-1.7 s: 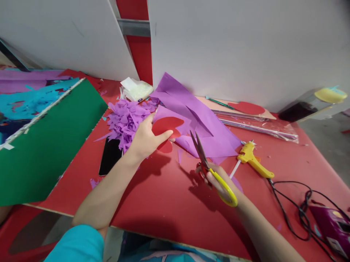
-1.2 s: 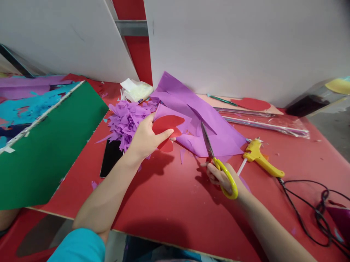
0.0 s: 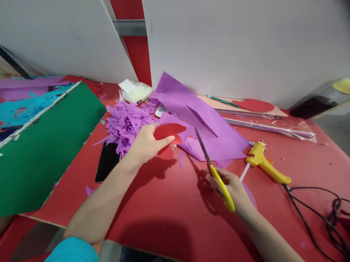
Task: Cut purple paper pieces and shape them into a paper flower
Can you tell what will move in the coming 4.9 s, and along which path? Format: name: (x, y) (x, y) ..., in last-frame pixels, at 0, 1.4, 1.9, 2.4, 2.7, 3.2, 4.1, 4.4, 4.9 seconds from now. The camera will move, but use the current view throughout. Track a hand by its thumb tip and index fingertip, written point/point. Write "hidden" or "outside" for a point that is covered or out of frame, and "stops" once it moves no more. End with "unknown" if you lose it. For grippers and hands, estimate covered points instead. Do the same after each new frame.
scissors with yellow and red handles: (212, 167) (201, 171) (199, 172) (199, 171) stops
red paper petal template: (167, 133) (162, 129) (166, 131) (172, 137) (173, 139) (174, 139) (176, 140) stops
purple paper piece: (178, 122) (170, 115) (173, 117) (178, 123) (179, 123) (177, 124) stops
left hand: (174, 136)/(169, 134) (168, 132)/(166, 132) (172, 134)/(169, 132) (178, 139)/(176, 136) (179, 140)/(176, 138) (181, 141)/(177, 139) (183, 143)/(181, 140) stops
right hand: (203, 176)/(204, 173) (213, 189)/(199, 180) (203, 185)/(195, 184) (207, 180)/(191, 187) (209, 180)/(190, 187) (209, 180)/(191, 189) (208, 177)/(190, 189) (211, 179)/(185, 180) (209, 179)/(193, 192)

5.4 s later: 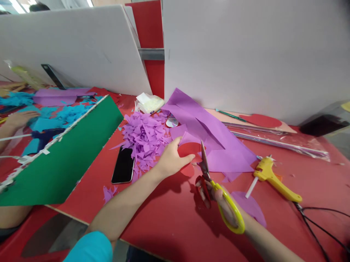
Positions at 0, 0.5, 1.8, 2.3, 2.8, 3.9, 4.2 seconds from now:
scissors with yellow and red handles: (208, 178) (210, 182) hidden (210, 180) (210, 182) (211, 182) (222, 173)
red paper petal template: (188, 151) (189, 152) (188, 154) (188, 154) (188, 155) (186, 152) (193, 157)
purple paper piece: (190, 138) (190, 140) (190, 141) (190, 141) (190, 142) (188, 139) (196, 143)
left hand: (193, 155)/(186, 139) (193, 157)/(184, 135) (195, 159)/(185, 140) (196, 160)/(192, 150) (195, 160)/(194, 152) (194, 157)/(190, 151) (203, 161)/(199, 155)

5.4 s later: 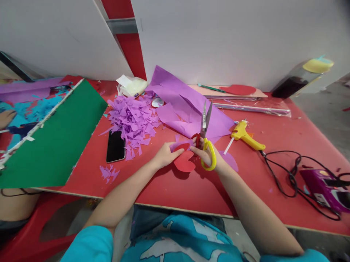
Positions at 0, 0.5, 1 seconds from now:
scissors with yellow and red handles: (203, 136) (205, 138) (207, 151)
red paper petal template: (184, 158) (173, 146) (169, 141)
purple paper piece: (177, 146) (171, 133) (168, 125)
left hand: (186, 150)/(188, 146) (174, 138)/(176, 133) (168, 133)/(171, 129)
right hand: (189, 147)/(193, 144) (198, 143)/(198, 143) (208, 159)/(204, 153)

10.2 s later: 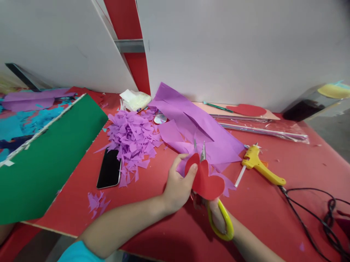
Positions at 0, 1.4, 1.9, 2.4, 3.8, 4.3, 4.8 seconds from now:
scissors with yellow and red handles: hidden hidden (216, 198) (216, 196) hidden (202, 172) (204, 170)
red paper petal template: (203, 180) (202, 178) (202, 176) (201, 174) (198, 171) (186, 167) (181, 184)
purple paper piece: (183, 165) (182, 164) (182, 163) (182, 162) (182, 155) (176, 149) (182, 161)
left hand: (197, 163)/(192, 159) (196, 163)/(190, 156) (195, 162)/(190, 155) (194, 161)/(190, 154) (195, 156)/(191, 149) (184, 155)/(192, 146) (186, 171)/(200, 158)

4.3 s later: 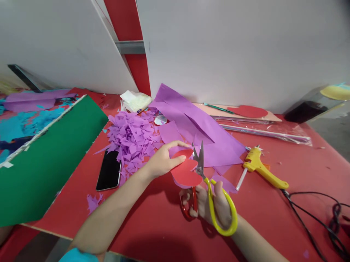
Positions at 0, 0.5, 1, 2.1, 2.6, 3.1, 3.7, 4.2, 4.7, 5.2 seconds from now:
scissors with yellow and red handles: (202, 175) (204, 173) (208, 178) (209, 181) (206, 189) (207, 192) (228, 169) (230, 174) (235, 174) (240, 176)
red paper petal template: (186, 170) (181, 187) (168, 169) (164, 175) (173, 183) (176, 185) (177, 186) (188, 190) (192, 182) (196, 178)
purple paper piece: (176, 151) (182, 164) (177, 151) (173, 156) (178, 165) (179, 164) (184, 165) (193, 170) (200, 166) (203, 165)
left hand: (184, 157)/(192, 149) (186, 175)/(201, 161) (181, 162)/(187, 140) (177, 169)/(186, 154) (185, 176)/(191, 168) (188, 176)/(191, 170) (186, 177)/(193, 153) (194, 182)/(193, 173) (193, 171)/(190, 168) (192, 175)/(191, 173)
right hand: (217, 178)/(188, 192) (211, 176)/(194, 193) (227, 175)/(207, 208) (226, 177)/(219, 221) (224, 180)/(220, 233) (235, 184)/(214, 236) (218, 176)/(212, 178) (200, 181)/(211, 181) (204, 177)/(214, 178) (208, 176)/(216, 177)

